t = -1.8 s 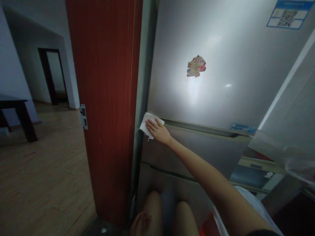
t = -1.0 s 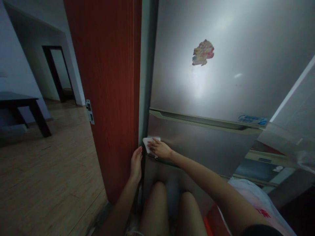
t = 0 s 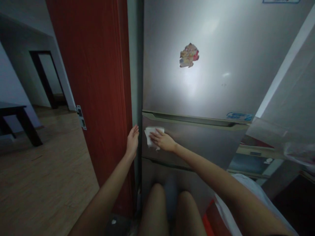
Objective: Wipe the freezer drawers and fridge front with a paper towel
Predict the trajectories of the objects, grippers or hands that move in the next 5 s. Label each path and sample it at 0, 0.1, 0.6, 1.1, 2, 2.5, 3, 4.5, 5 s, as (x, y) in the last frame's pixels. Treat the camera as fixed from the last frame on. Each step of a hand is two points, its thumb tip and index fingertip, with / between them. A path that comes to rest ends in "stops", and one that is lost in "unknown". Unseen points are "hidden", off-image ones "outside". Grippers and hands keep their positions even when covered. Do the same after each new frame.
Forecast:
white paper towel: (154, 137) (157, 125) (153, 156) (161, 129) (165, 130) (163, 156) (169, 134) (178, 143) (176, 151)
left hand: (138, 131)/(138, 125) (142, 123)/(142, 117) (143, 115)/(142, 111) (150, 113)/(147, 110) stops
right hand: (156, 144)/(151, 142) (157, 132)/(151, 128) (153, 161)/(150, 158) (162, 135)/(156, 130) (167, 136)/(161, 133) (166, 162)/(162, 159) (171, 141)/(165, 135) (181, 150)/(175, 146) (179, 159)/(174, 154)

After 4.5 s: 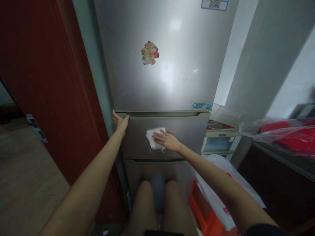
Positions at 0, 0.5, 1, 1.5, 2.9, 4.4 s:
white paper towel: (156, 138) (156, 146) (159, 135) (162, 143) (162, 148) (175, 125)
right hand: (160, 144)/(154, 142) (159, 153)/(154, 150) (163, 139)/(157, 137) (165, 148)/(160, 145) (165, 155)/(160, 153) (178, 131)/(170, 128)

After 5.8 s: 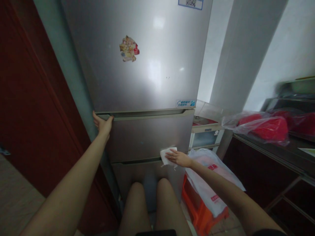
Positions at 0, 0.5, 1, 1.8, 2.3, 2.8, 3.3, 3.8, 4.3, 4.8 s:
white paper towel: (168, 156) (178, 116) (173, 155) (180, 152) (186, 118) (183, 153) (195, 112) (190, 126) (184, 145) (187, 120)
right hand: (171, 161)/(166, 158) (180, 124)/(173, 119) (176, 159)/(171, 159) (183, 155)/(176, 153) (189, 126)/(182, 122) (186, 157)/(179, 155) (199, 124)/(191, 114) (190, 137)/(187, 124) (181, 145)/(187, 136) (183, 128)/(184, 115)

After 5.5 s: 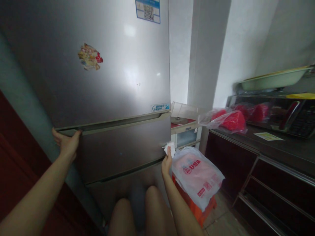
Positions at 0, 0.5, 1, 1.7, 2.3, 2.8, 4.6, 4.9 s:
white paper towel: (170, 149) (162, 136) (157, 154) (166, 138) (167, 127) (168, 123) (163, 147) (162, 127)
left hand: (84, 132)/(52, 129) (129, 139)/(134, 131) (157, 146)/(164, 140) (162, 134)/(162, 136) (168, 135)/(168, 134) (170, 129)/(173, 127) (163, 152)/(167, 150) (160, 132)/(167, 130)
right hand: (167, 155)/(170, 147) (165, 148)/(160, 138) (161, 149)/(157, 146) (173, 148)/(171, 144) (170, 162)/(170, 156) (167, 157)/(170, 151) (171, 166)/(171, 162) (169, 166)/(170, 161)

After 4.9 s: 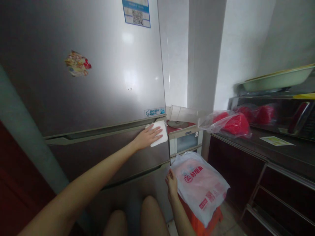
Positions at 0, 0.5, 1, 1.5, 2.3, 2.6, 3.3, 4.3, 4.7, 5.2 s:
white paper towel: (157, 133) (157, 169) (151, 133) (153, 167) (147, 167) (146, 158) (142, 171) (139, 174) (123, 140) (134, 177)
left hand: (156, 139)/(163, 137) (157, 175)/(159, 173) (150, 139)/(157, 135) (153, 173)/(155, 172) (147, 174)/(151, 172) (144, 165)/(149, 164) (141, 179)/(145, 177) (137, 182)/(141, 180) (119, 147)/(128, 142) (132, 183)/(138, 180)

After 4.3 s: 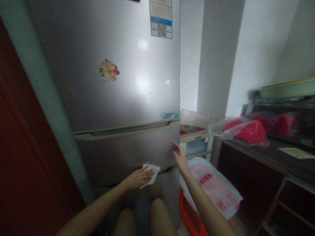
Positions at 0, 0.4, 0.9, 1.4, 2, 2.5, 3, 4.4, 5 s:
white paper towel: (150, 174) (139, 140) (146, 176) (135, 136) (139, 171) (134, 153) (133, 169) (123, 146) (119, 163)
left hand: (149, 182)/(152, 180) (135, 146)/(144, 142) (143, 183)/(149, 180) (131, 143)/(139, 138) (135, 178)/(140, 177) (129, 159)/(138, 157) (127, 173)/(135, 172) (117, 154)/(128, 147) (113, 170)/(122, 168)

